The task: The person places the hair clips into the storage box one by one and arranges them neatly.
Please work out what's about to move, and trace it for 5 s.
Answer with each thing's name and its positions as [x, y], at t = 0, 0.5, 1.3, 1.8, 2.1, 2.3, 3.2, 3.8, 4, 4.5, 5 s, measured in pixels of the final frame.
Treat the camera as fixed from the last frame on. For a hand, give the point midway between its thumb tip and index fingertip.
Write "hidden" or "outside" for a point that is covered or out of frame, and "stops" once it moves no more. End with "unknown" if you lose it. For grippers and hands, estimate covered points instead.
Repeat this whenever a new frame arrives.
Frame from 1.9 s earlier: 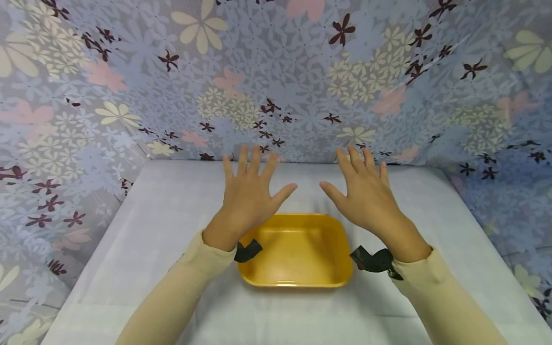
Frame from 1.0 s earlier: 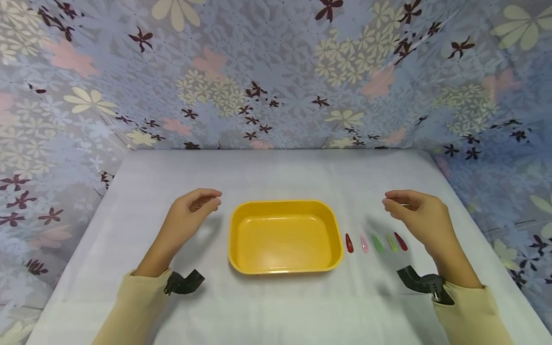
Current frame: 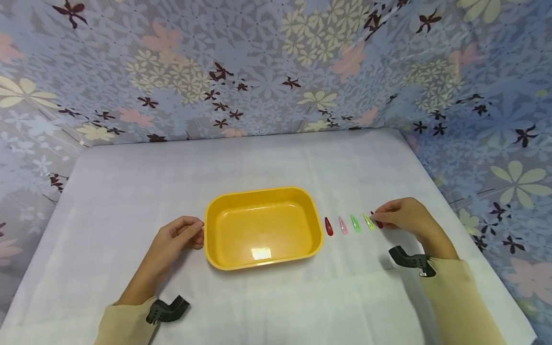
red hair clip: [377, 220] [378, 220] [382, 219] [375, 209] [347, 200] [323, 202] [236, 227] [232, 234] stops
right hand: [377, 215] [379, 218] [383, 213] [378, 204] [351, 196] [329, 196] [241, 221] [235, 230] [236, 232] [234, 234] [243, 223]

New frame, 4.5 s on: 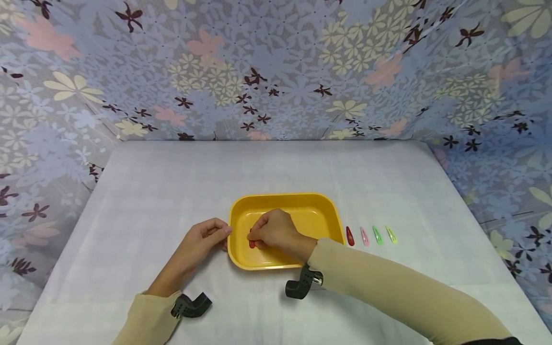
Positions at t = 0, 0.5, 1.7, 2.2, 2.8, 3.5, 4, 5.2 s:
yellow-green hair clip: hidden hidden hidden [392, 234] [393, 234] [393, 233] [382, 223] [272, 229]
right hand: [257, 236] [267, 225] [388, 215] [397, 226] [395, 231] [394, 229] [386, 217] [279, 224]

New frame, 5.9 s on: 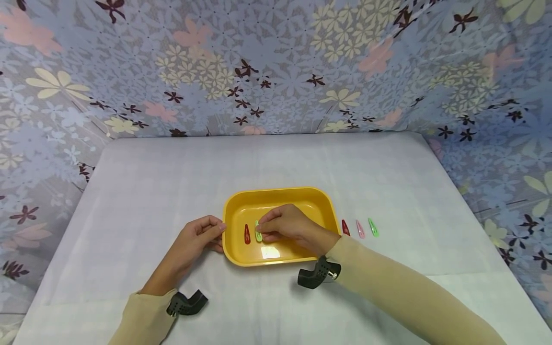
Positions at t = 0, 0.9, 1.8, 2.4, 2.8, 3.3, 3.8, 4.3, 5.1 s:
right hand: [265, 227] [267, 230] [332, 188] [388, 206] [385, 217] [378, 228] [378, 228] [379, 226] [381, 218]

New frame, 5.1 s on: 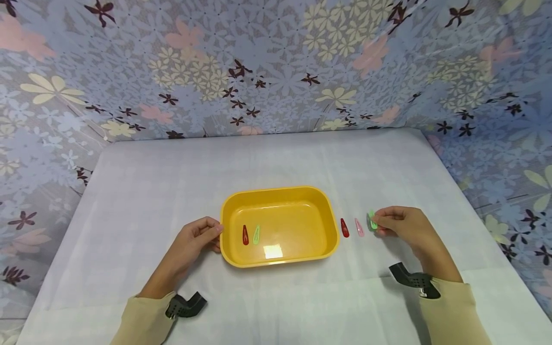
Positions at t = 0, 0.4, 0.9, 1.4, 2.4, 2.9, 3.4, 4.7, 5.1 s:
green hair clip: [373, 220] [368, 209] [341, 205] [304, 209] [271, 230] [269, 232] stops
right hand: [379, 216] [373, 206] [348, 202] [312, 207] [278, 228] [276, 230] [276, 231] [368, 208] [366, 217]

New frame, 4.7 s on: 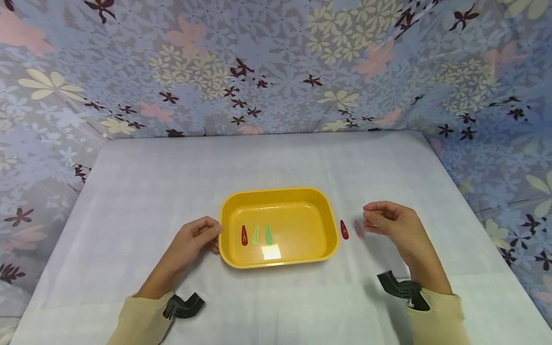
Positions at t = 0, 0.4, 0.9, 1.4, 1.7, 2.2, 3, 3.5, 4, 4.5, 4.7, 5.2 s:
pink hair clip: [359, 230] [359, 230] [360, 229] [359, 229] [360, 229] [360, 229] [346, 215] [318, 217] [290, 221] [278, 231] [278, 232] [281, 235]
right hand: [369, 210] [366, 219] [363, 226] [362, 226] [362, 227] [362, 224] [351, 208] [323, 210] [297, 217] [284, 227] stops

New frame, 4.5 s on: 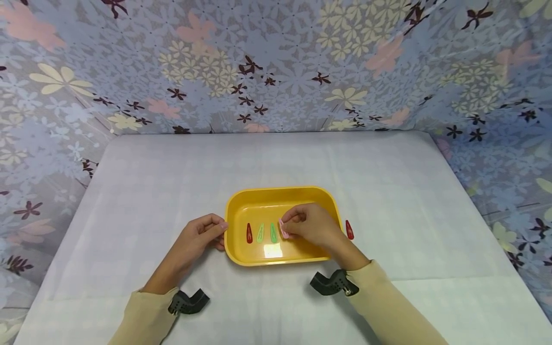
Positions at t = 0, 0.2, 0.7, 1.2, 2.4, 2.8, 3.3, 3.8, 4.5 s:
red hair clip: [349, 230] [349, 230] [349, 230] [349, 230] [349, 230] [349, 230] [348, 230] [348, 229] [350, 207]
right hand: [289, 225] [290, 227] [291, 228] [292, 228] [361, 227] [354, 229] [352, 229] [352, 227] [356, 203]

